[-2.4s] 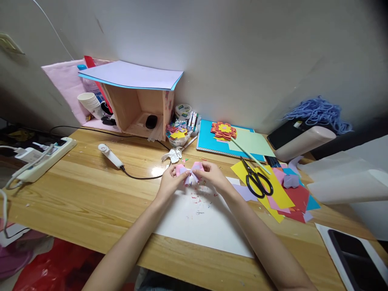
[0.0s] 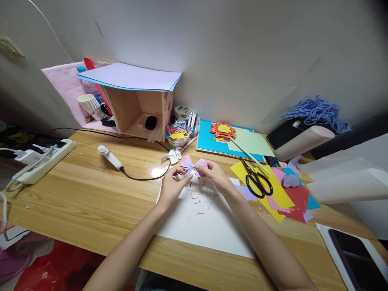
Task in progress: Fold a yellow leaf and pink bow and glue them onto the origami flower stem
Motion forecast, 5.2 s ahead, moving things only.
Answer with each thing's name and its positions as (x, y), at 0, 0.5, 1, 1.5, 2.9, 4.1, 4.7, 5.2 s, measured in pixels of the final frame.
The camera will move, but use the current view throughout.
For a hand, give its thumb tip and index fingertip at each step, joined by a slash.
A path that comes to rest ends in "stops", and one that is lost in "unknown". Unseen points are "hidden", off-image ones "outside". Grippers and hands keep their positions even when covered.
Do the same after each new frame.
pink and purple paper bow: (193, 167) (193, 166) (194, 166) (194, 166) (188, 171) (182, 166) (182, 168) (185, 168)
left hand: (191, 175)/(186, 175) (188, 171)/(186, 174) (188, 172)/(186, 173) (187, 171)/(184, 172) (191, 173)/(187, 180) (185, 170)/(184, 172) (188, 171)/(184, 176) (188, 171)/(186, 174)
right hand: (196, 166)/(200, 171) (196, 166)/(198, 171) (196, 165)/(199, 171) (196, 166)/(199, 171) (192, 169)/(194, 171) (188, 171)/(190, 176) (194, 167)/(196, 166) (193, 170)/(196, 173)

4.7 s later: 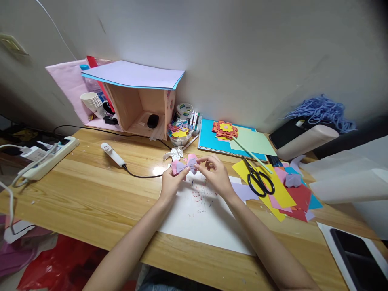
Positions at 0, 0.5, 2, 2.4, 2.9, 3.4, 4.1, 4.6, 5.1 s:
pink and purple paper bow: (185, 166) (188, 166) (198, 176) (203, 185) (203, 183) (191, 168) (202, 178) stops
left hand: (190, 169)/(186, 174) (191, 169)/(188, 172) (201, 180)/(199, 182) (204, 184)/(202, 186) (203, 180)/(200, 183) (191, 169)/(190, 169) (205, 181)/(202, 181) stops
right hand: (197, 165)/(198, 164) (195, 167)/(198, 170) (196, 170)/(194, 168) (196, 170)/(194, 175) (215, 153)/(212, 156) (218, 151)/(215, 154) (209, 181)/(204, 179) (205, 182)/(207, 183) (207, 180)/(207, 183)

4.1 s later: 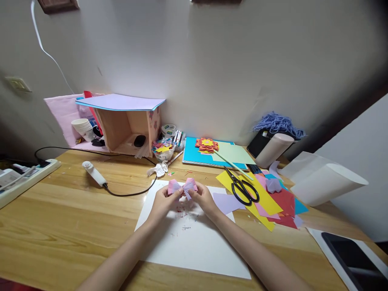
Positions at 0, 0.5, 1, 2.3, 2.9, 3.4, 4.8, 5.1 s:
left hand: (184, 189)/(183, 191) (185, 191)/(182, 195) (185, 191)/(183, 195) (186, 195)/(182, 200) (185, 191)/(180, 197) (186, 195)/(183, 195) (180, 186)/(180, 190) (180, 187)/(180, 187)

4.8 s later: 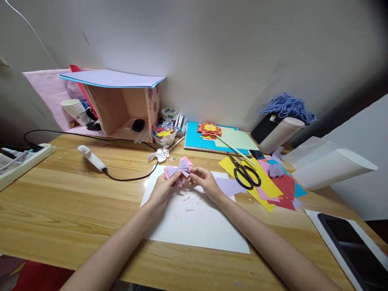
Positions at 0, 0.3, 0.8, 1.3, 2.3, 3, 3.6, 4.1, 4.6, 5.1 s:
pink and purple paper bow: (179, 171) (179, 170) (176, 170) (179, 170) (182, 171) (180, 172) (180, 171) (181, 170) (176, 167) (173, 165)
left hand: (183, 171)/(183, 175) (183, 171)/(183, 172) (181, 171)/(180, 173) (184, 172)/(182, 174) (186, 174)/(184, 175) (185, 173)/(184, 175) (185, 173)/(183, 175) (185, 172)/(183, 173) (178, 168)/(178, 169) (175, 165)/(175, 167)
right hand: (190, 175)/(190, 175) (188, 178)/(188, 180) (188, 177)/(188, 178) (186, 177)/(186, 178) (188, 179)/(188, 174) (190, 177)/(195, 171) (188, 178)/(189, 173) (188, 178)/(190, 173) (192, 178)/(192, 168) (228, 145)/(231, 146)

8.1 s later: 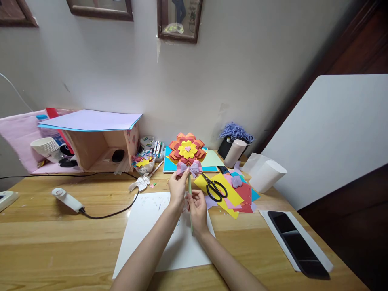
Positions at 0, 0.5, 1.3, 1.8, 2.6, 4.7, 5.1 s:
pink and purple paper bow: (189, 169) (181, 178) (172, 189) stops
origami flower with green stem: (187, 151) (212, 152) (31, 203) (27, 194) (84, 147) (86, 173) (82, 175)
crumpled white tissue: (141, 183) (141, 183) (141, 183) (142, 186) (156, 175) hidden hidden
left hand: (190, 169)/(189, 171) (182, 177)/(180, 184) (88, 239)/(97, 230) (70, 235)/(79, 232) (117, 191)/(122, 194) (105, 216)/(114, 217) (103, 219)/(110, 220)
right hand: (189, 194)/(190, 194) (205, 187)/(206, 188) (94, 244)/(89, 246) (145, 185)/(143, 188) (146, 179)/(145, 183) (138, 167)/(139, 163) (146, 155)/(140, 158)

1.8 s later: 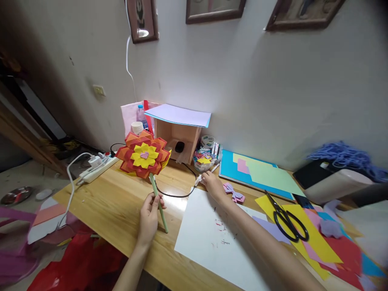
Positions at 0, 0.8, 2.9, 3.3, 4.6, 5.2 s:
origami flower with green stem: (144, 157) (185, 133) (173, 154) (171, 155) (119, 159) (135, 152)
white hot glue gun: (149, 169) (149, 169) (149, 169) (149, 169) (167, 160) (164, 169)
crumpled white tissue: (199, 179) (225, 175) hidden hidden hidden hidden
left hand: (159, 197)/(162, 196) (200, 178)/(200, 181) (181, 193)/(184, 197) (179, 195)/(182, 198) (131, 193)/(136, 193) (145, 186)/(148, 188)
right hand: (204, 180)/(202, 181) (218, 175)/(215, 179) (198, 160)/(198, 156) (211, 152)/(205, 153) (162, 171)/(160, 171) (164, 183)/(164, 188)

